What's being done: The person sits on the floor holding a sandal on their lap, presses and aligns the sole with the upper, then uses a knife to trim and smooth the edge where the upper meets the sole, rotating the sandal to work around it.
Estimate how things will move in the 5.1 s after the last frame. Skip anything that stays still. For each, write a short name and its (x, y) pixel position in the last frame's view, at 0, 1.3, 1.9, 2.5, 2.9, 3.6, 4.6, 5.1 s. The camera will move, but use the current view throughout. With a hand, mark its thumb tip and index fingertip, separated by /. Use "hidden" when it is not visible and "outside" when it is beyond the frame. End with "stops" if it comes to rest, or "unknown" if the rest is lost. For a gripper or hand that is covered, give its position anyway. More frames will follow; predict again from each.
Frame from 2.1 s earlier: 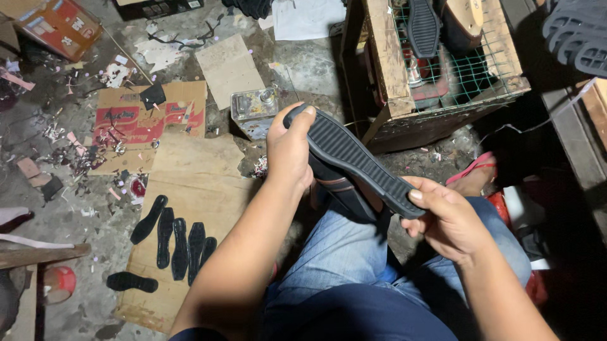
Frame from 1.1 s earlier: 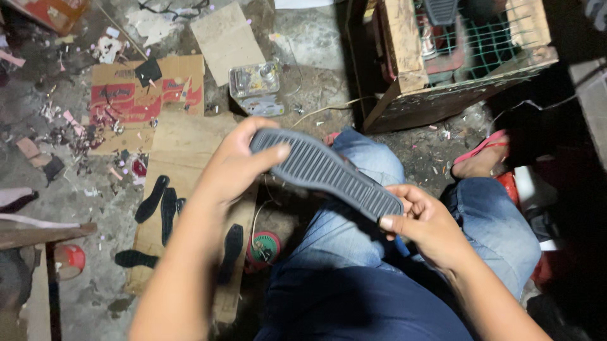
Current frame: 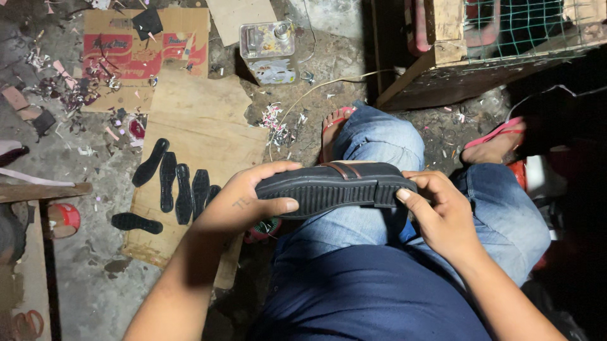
black shoe with brown strap and ribbed sole: (334, 189) (402, 186) (394, 194) (399, 197) (395, 197) (398, 202) (379, 201) (440, 211)
left hand: (293, 208)/(300, 171) (376, 221)/(365, 168) (446, 123)/(451, 130) (421, 151)/(438, 150) (420, 150)/(435, 146) (419, 179)/(435, 162) (398, 230)/(401, 185) (428, 229)/(434, 184)
right hand: (404, 195)/(406, 190) (453, 173)/(451, 160) (455, 176)/(460, 157) (429, 218)/(446, 190) (430, 213)/(443, 191) (420, 219)/(438, 196) (388, 235)/(410, 215) (442, 226)/(454, 194)

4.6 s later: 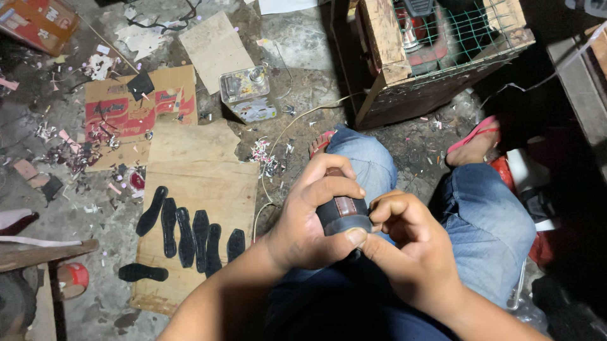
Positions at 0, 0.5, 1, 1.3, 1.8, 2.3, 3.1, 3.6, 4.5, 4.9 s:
black shoe with brown strap and ribbed sole: (343, 212) (408, 214) (422, 216) (426, 217) (422, 213) (423, 213) (425, 215) (421, 215) (430, 216) (428, 214)
left hand: (360, 235)/(356, 194) (402, 232)/(398, 190) (386, 220)/(389, 189) (390, 218)/(395, 186) (387, 215)/(392, 189) (387, 209)/(391, 189) (385, 195)/(390, 181) (380, 199)/(386, 183) (389, 208)/(392, 185) (396, 216)/(392, 187)
right hand: (361, 243)/(377, 221) (412, 228)/(418, 196) (399, 227)/(407, 203) (398, 225)/(406, 211) (395, 222)/(406, 209) (394, 215)/(423, 200) (428, 234)/(445, 218) (429, 237)/(436, 226) (408, 226)/(419, 212) (408, 223)/(420, 213)

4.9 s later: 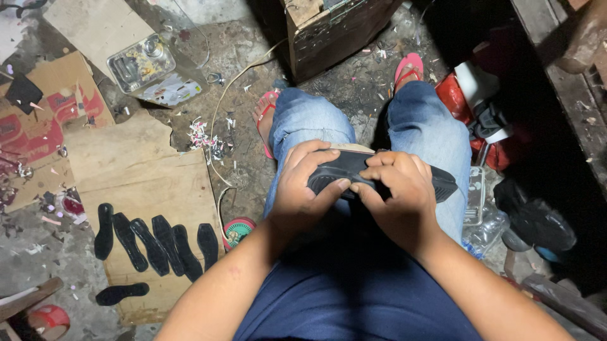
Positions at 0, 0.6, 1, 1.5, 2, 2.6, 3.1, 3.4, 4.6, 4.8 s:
black shoe with brown strap and ribbed sole: (377, 174) (372, 175) (381, 176) (375, 176) (367, 179) (372, 178) (368, 181) (385, 185) (361, 186) (369, 181)
left hand: (344, 184)/(332, 154) (344, 180)/(350, 157) (378, 186)/(368, 148) (376, 185)/(366, 150) (389, 202)/(391, 156) (400, 193)/(395, 156) (399, 207)/(404, 167) (412, 210)/(415, 174) (326, 193)/(325, 163) (363, 198)/(368, 166)
right hand: (359, 188)/(368, 175) (412, 189)/(424, 164) (406, 188)/(414, 175) (403, 183)/(414, 175) (395, 191)/(413, 179) (412, 192)/(423, 185) (404, 198)/(427, 178) (423, 205)/(443, 184) (385, 223)/(400, 175) (383, 199)/(396, 171)

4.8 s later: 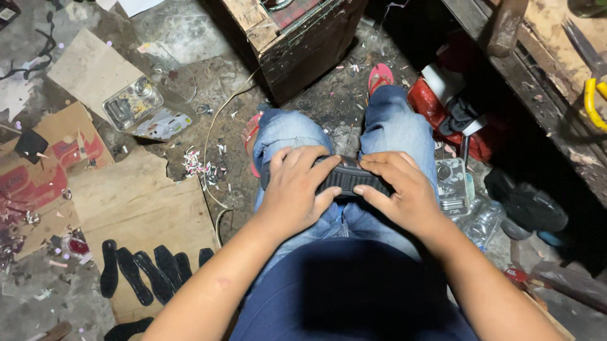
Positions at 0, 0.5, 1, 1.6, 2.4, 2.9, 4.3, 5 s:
black shoe with brown strap and ribbed sole: (340, 177) (341, 182) (337, 187) (337, 186) (333, 187) (329, 189) (330, 186) (325, 188)
left hand: (337, 193)/(336, 163) (343, 187)/(345, 176) (345, 192)/(345, 181) (346, 192)/(359, 171) (358, 192)/(352, 180) (357, 197)/(351, 183) (325, 187)/(318, 178) (309, 201)/(292, 165)
right hand: (356, 193)/(363, 165) (355, 187)/(366, 182) (353, 194)/(371, 175) (367, 205)/(377, 182) (368, 204)/(388, 182) (380, 203)/(393, 180) (336, 190)/(346, 176) (345, 187)/(342, 166)

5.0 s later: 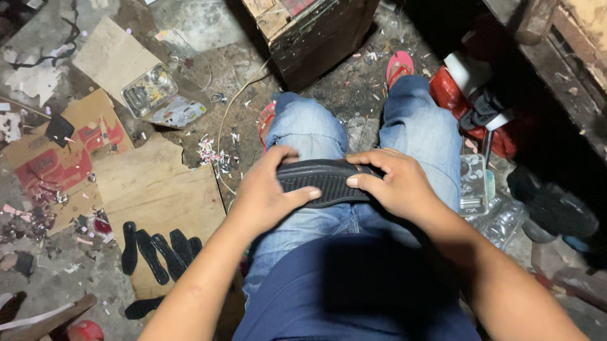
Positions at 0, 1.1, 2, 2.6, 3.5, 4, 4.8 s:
black shoe with brown strap and ribbed sole: (332, 182) (428, 194) (373, 196) (367, 195) (418, 197) (353, 187) (350, 194)
left hand: (314, 195)/(298, 158) (444, 219)/(451, 158) (368, 205)/(375, 160) (362, 207)/(367, 155) (411, 219)/(415, 160) (344, 189)/(347, 156) (330, 190)/(334, 175)
right hand: (352, 182)/(351, 160) (432, 210)/(467, 199) (377, 212)/(387, 182) (373, 207)/(383, 190) (419, 213)/(458, 164) (361, 196)/(368, 173) (358, 205)/(370, 179)

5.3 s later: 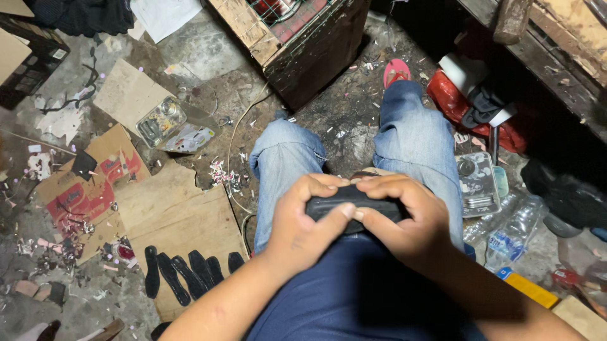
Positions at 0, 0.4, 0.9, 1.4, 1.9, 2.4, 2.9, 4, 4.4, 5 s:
black shoe with brown strap and ribbed sole: (353, 206) (342, 199) (344, 202) (344, 202) (347, 200) (344, 198) (341, 198) (376, 206) (374, 203) (371, 229)
left hand: (348, 214)/(331, 197) (303, 202)/(305, 186) (317, 210)/(313, 190) (317, 208)/(311, 190) (330, 209)/(311, 193) (327, 203)/(308, 188) (326, 206)/(309, 190) (338, 281)/(330, 192) (328, 256)/(330, 184) (317, 279)/(337, 206)
right hand: (360, 211)/(372, 193) (338, 213)/(339, 188) (327, 210)/(332, 198) (341, 216)/(343, 198) (341, 213)/(349, 194) (349, 211)/(350, 198) (352, 211)/(351, 169) (421, 207)/(439, 125) (414, 223)/(443, 144) (410, 245)/(425, 192)

